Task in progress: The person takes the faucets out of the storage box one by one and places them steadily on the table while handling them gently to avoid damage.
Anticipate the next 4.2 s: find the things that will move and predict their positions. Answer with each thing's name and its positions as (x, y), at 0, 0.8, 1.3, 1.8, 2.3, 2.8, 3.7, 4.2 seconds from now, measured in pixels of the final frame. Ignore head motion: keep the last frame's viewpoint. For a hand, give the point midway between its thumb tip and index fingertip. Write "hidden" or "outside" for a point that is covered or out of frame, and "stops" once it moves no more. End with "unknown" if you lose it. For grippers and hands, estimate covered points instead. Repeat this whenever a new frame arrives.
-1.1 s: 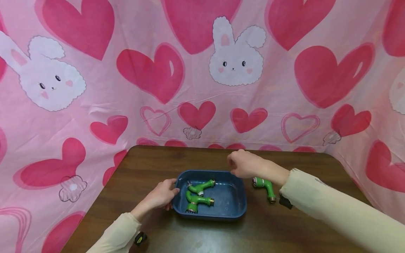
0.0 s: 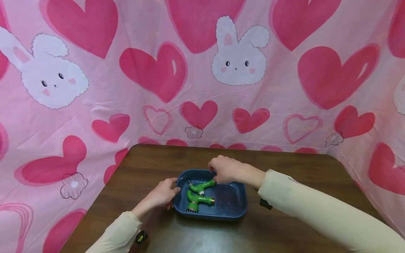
right hand: (213, 180) (205, 187) (201, 193) (198, 198) (199, 203) stops

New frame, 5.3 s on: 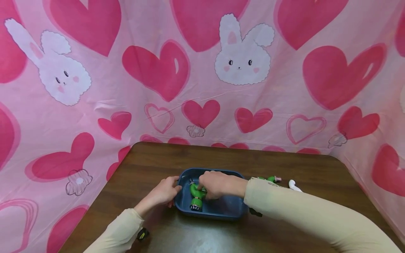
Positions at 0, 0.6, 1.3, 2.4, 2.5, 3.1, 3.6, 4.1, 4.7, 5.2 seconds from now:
green faucet with large knob: (199, 195) (202, 192) (205, 192) (215, 190) (217, 188) (226, 187) (231, 189) (235, 191) (239, 191) (245, 191)
right hand: (201, 198) (204, 197) (208, 196) (219, 192) (221, 192) (230, 190) (234, 193) (239, 195) (243, 196) (248, 197)

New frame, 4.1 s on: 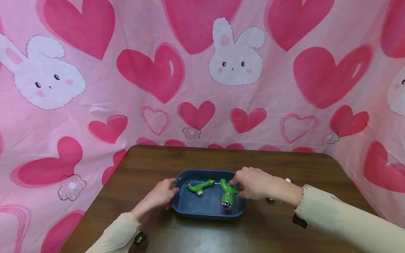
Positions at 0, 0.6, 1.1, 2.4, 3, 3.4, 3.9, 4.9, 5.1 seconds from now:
green faucet with large knob: (230, 191) (234, 191) (240, 192) (257, 194) (263, 199) (267, 203) (268, 205) stops
right hand: (234, 195) (238, 196) (243, 198) (263, 202) (269, 207) (272, 211) (273, 213) stops

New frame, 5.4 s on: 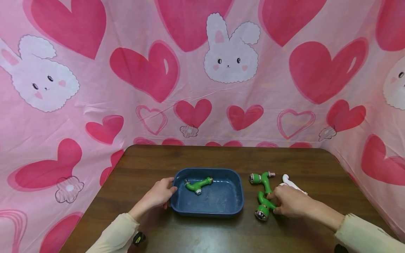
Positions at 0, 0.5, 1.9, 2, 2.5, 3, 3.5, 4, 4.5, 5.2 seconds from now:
right hand: (272, 210) (271, 210) (273, 213) (274, 213) (275, 214) (275, 214) (273, 209) (271, 201) (267, 197) (261, 193)

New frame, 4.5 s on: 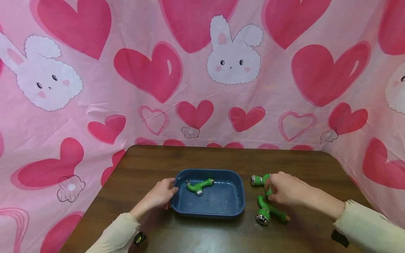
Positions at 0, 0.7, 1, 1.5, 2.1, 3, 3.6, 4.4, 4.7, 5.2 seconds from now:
right hand: (268, 198) (263, 195) (260, 193) (254, 188) (249, 185) (236, 180) (227, 180) (217, 180) (214, 180) (208, 181)

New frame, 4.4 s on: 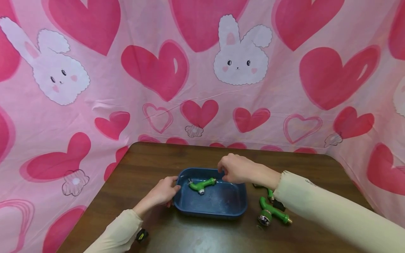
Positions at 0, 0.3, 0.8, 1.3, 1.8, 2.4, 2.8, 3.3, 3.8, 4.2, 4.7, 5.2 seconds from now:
right hand: (221, 180) (218, 180) (211, 181) (209, 183) (205, 183) (203, 187) (205, 189) (206, 192) (205, 194) (206, 194) (208, 193) (209, 192)

